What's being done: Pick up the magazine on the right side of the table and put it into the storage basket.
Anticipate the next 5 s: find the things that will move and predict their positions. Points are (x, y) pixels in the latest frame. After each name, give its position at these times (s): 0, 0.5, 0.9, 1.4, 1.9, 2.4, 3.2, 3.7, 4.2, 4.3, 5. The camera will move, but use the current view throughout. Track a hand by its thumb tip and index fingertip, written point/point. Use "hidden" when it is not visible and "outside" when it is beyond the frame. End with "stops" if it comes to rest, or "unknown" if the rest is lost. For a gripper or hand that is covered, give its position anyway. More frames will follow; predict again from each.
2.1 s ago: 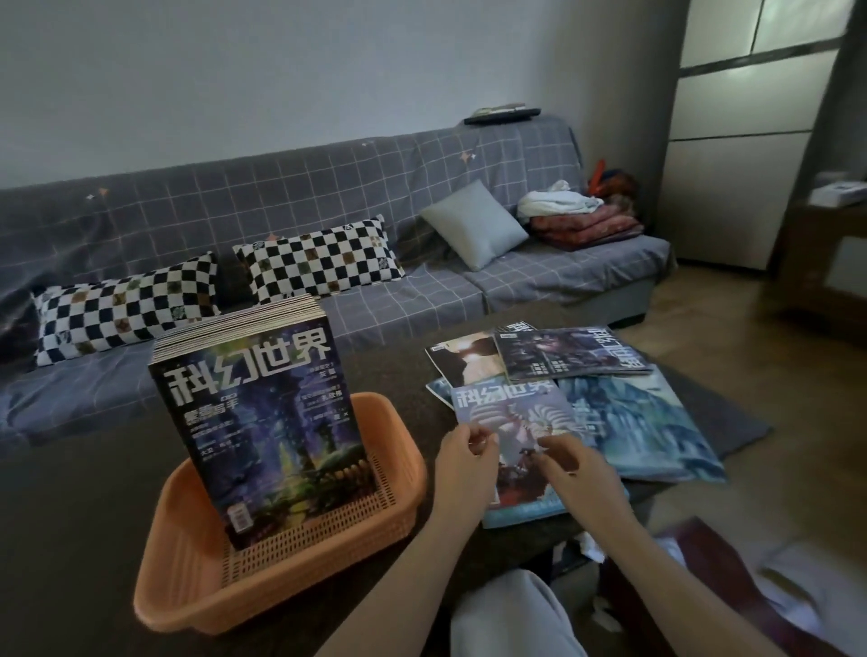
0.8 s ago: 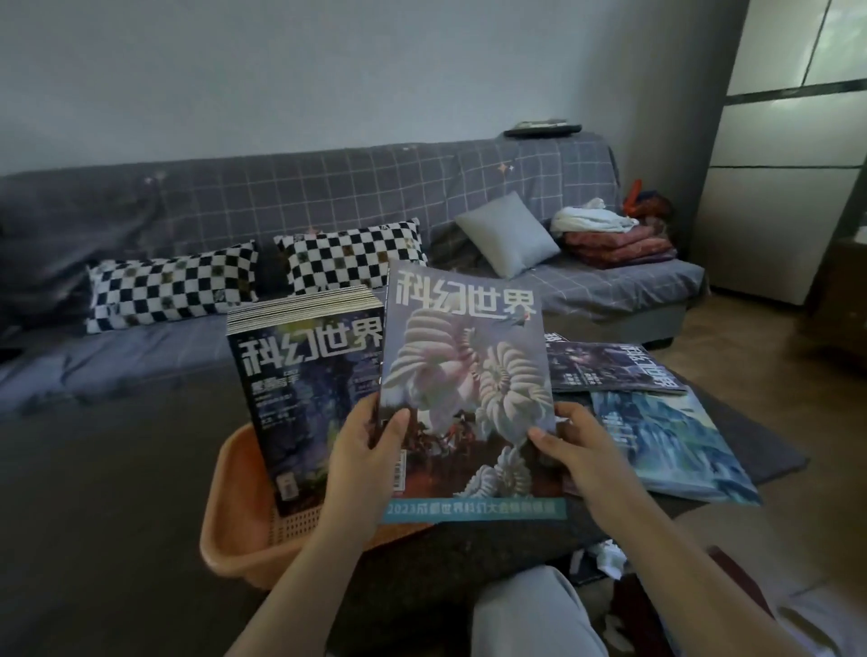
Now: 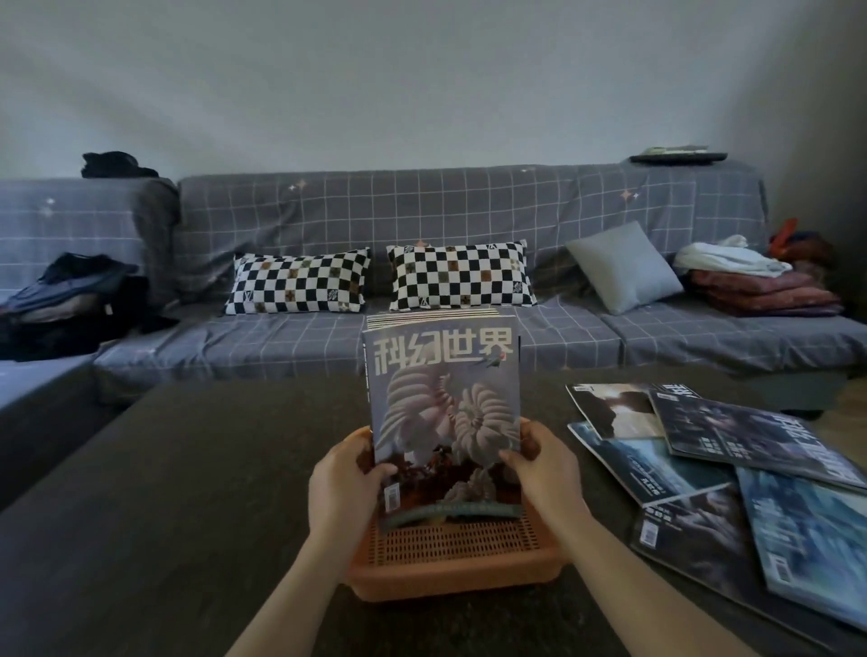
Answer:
dark purple magazine with armored figures cover: (752, 433) (752, 433) (752, 433) (752, 433) (752, 433) (752, 433) (754, 439) (740, 450) (713, 432) (686, 424) (472, 418)
left hand: (393, 462)/(386, 451) (395, 469)/(380, 462) (386, 456)/(392, 465) (388, 455)/(392, 468) (427, 458)/(412, 444) (616, 446)/(601, 421) (700, 412)/(679, 392) (703, 427)/(683, 408) (669, 419)/(647, 409) (640, 413)/(617, 405) (407, 452)/(401, 436)
right hand: (497, 446)/(501, 430) (504, 453)/(518, 427) (499, 449)/(499, 428) (497, 450)/(499, 426) (516, 458)/(529, 421) (654, 459)/(657, 437) (751, 451)/(763, 443) (759, 469)/(791, 467) (769, 464)/(776, 459) (756, 455)/(762, 447) (539, 422)/(542, 408)

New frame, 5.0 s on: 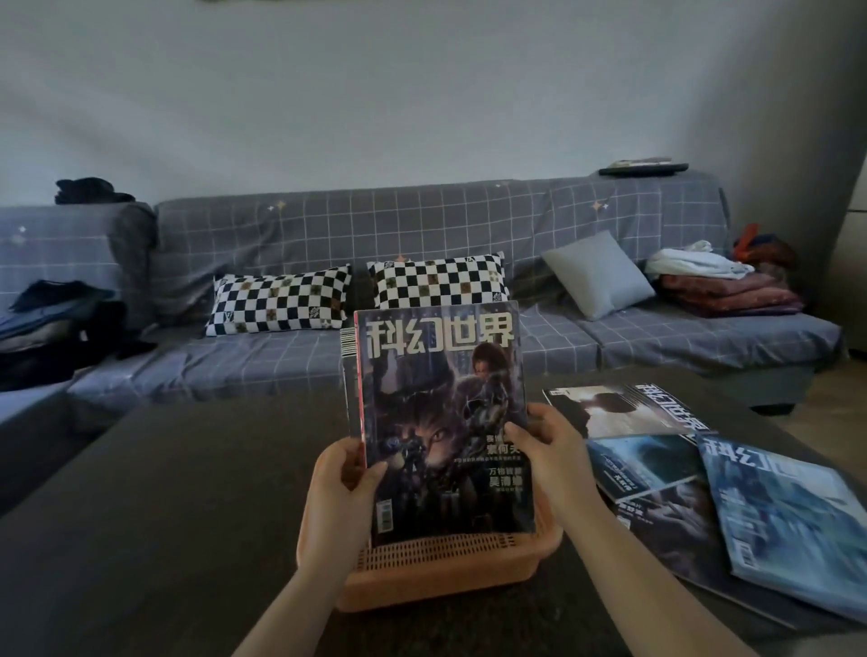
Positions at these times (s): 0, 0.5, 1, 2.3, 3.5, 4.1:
dark purple magazine with armored figures cover: (444, 424) (430, 446) (425, 447) (408, 444) stops
light blue magazine with waterfall landscape cover: (793, 524) (793, 524) (793, 524) (793, 524) (799, 527) (654, 440)
left hand: (381, 460)/(373, 445) (374, 486)/(358, 480) (373, 479)/(348, 463) (524, 475)/(523, 458) (754, 530)/(745, 527) (579, 470)/(584, 463)
right hand: (507, 424)/(510, 411) (487, 448)/(490, 430) (486, 445)/(494, 419) (575, 474)/(581, 451) (829, 594)/outside (727, 507)/(728, 485)

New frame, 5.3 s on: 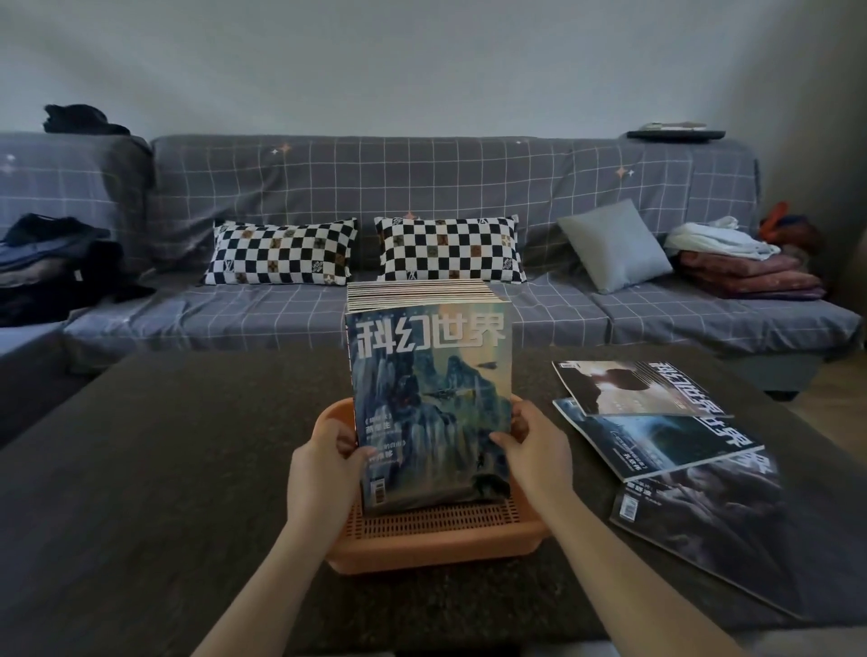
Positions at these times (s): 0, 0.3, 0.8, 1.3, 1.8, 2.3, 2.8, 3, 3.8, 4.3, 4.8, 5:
light blue magazine with waterfall landscape cover: (433, 406) (431, 414) (431, 414) (410, 395) (410, 395) (410, 395) (410, 395) (410, 395) (410, 395) (410, 395) hidden hidden
brown magazine with sunset silhouette cover: (634, 387) (634, 387) (634, 387) (634, 387) (634, 387) (644, 385) (634, 398) (640, 403) (633, 379) (480, 384) (432, 402) (429, 418)
left hand: (372, 445)/(359, 439) (370, 445)/(361, 444) (366, 440)/(367, 438) (457, 431)/(444, 432) (611, 387)/(613, 383) (619, 371)/(604, 361) (621, 380)/(582, 363) (615, 374)/(595, 367) (568, 355)/(563, 347) (401, 379)/(404, 378) (365, 423)/(362, 410) (367, 437)/(359, 432)
right hand: (489, 429)/(501, 397) (489, 436)/(502, 398) (491, 429)/(497, 414) (518, 434)/(533, 410) (654, 423)/(666, 412) (657, 401)/(670, 397) (663, 407)/(688, 410) (670, 419)/(701, 416) (708, 414)/(707, 404) (554, 400)/(557, 392) (497, 411)/(501, 399) (492, 425)/(496, 402)

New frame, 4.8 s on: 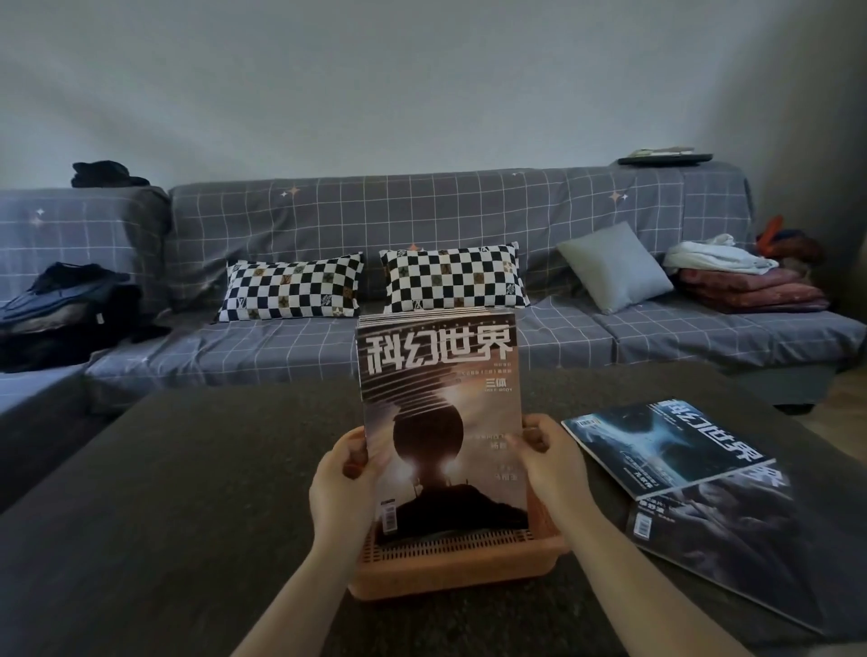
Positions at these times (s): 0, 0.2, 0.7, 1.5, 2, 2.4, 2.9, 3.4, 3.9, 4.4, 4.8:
brown magazine with sunset silhouette cover: (443, 425) (440, 442) (446, 445) (444, 444) (433, 424) (433, 424) (433, 424) (433, 424) (433, 424) (433, 424) hidden
dark teal magazine with glowing blue cover: (664, 444) (664, 444) (664, 444) (664, 444) (664, 444) (664, 444) (650, 450) (660, 466) (673, 431) (562, 400) (470, 416)
left hand: (380, 449)/(376, 436) (382, 462)/(375, 458) (388, 468)/(373, 459) (380, 460)/(382, 456) (436, 452)/(429, 447) (592, 443)/(593, 433) (626, 430)/(602, 416) (634, 445)/(609, 429) (640, 422)/(620, 420) (496, 404)/(506, 405) (404, 435)/(400, 416)
right hand: (506, 433)/(509, 421) (502, 447)/(504, 424) (506, 451)/(512, 422) (498, 453)/(508, 427) (517, 454)/(530, 429) (624, 453)/(630, 439) (680, 466)/(704, 462) (696, 476)/(730, 475) (744, 472)/(744, 466) (638, 431)/(646, 420) (539, 422)/(545, 407)

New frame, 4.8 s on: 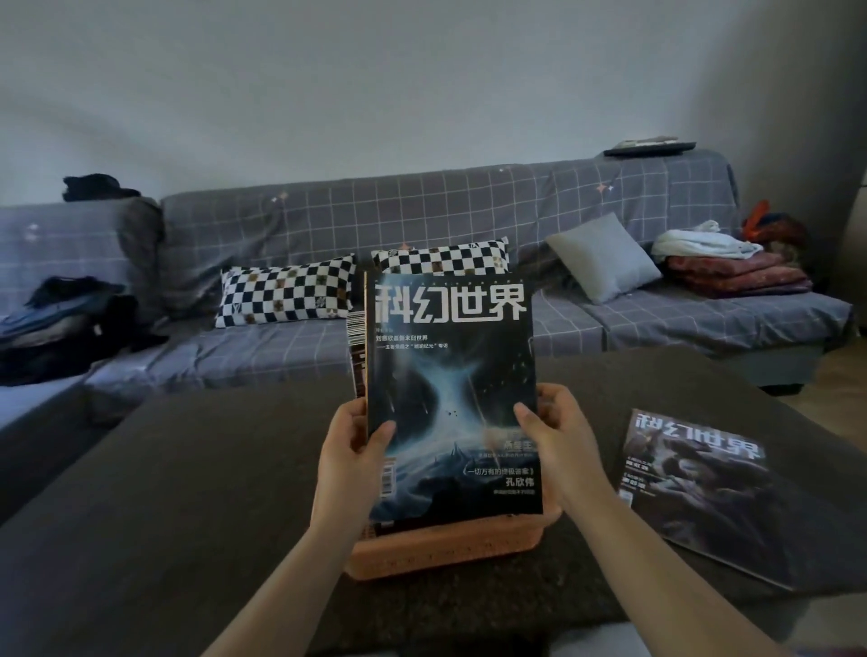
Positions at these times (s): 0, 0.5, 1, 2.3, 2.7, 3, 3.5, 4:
dark teal magazine with glowing blue cover: (452, 402) (433, 431) (433, 432) (422, 425) stops
dark magazine with gray statue figure cover: (704, 490) (704, 490) (704, 490) (704, 490) (704, 490) (693, 481) (699, 474) (616, 421)
left hand: (389, 421)/(383, 403) (385, 461)/(376, 444) (380, 459)/(366, 449) (565, 452)/(561, 445) (651, 481)/(643, 463) (644, 476)/(617, 457) (658, 479)/(654, 481) (549, 442)/(551, 436)
right hand: (516, 404)/(521, 390) (491, 437)/(498, 412) (489, 438)/(502, 407) (616, 477)/(617, 458) (728, 525)/(743, 511) (729, 534)/(762, 517) (738, 535)/(768, 533) (674, 468)/(680, 449)

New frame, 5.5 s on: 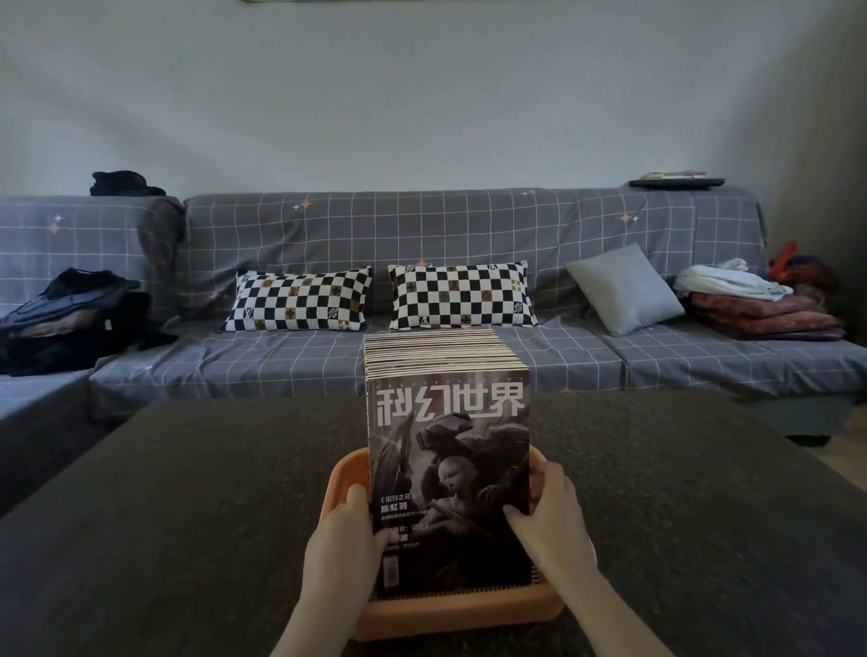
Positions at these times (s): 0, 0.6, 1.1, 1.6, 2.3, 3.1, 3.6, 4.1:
dark magazine with gray statue figure cover: (451, 482) (449, 482) (450, 481) (449, 481) (450, 472) (590, 418) (655, 385) (699, 364)
orange plastic basket: (457, 562) (457, 562) (457, 562) (457, 562) (456, 549) (600, 474) (662, 431) (701, 408)
stack of science fiction magazines: (440, 352) (441, 358) (442, 356) (441, 352) (445, 352) (586, 323) (648, 305) (683, 295)
left hand: (397, 525)/(372, 505) (405, 423)/(372, 397) (413, 439)/(378, 405) (386, 504)/(316, 457) (357, 582)/(346, 551) (529, 481)/(505, 470) (612, 432)/(587, 426) (670, 407)/(647, 404)
right hand: (498, 502)/(529, 459) (481, 418)/(490, 401) (480, 423)/(484, 412) (527, 496)/(563, 460) (555, 558)/(565, 539) (668, 489)/(691, 489) (743, 440)/(752, 445) (792, 413)/(783, 427)

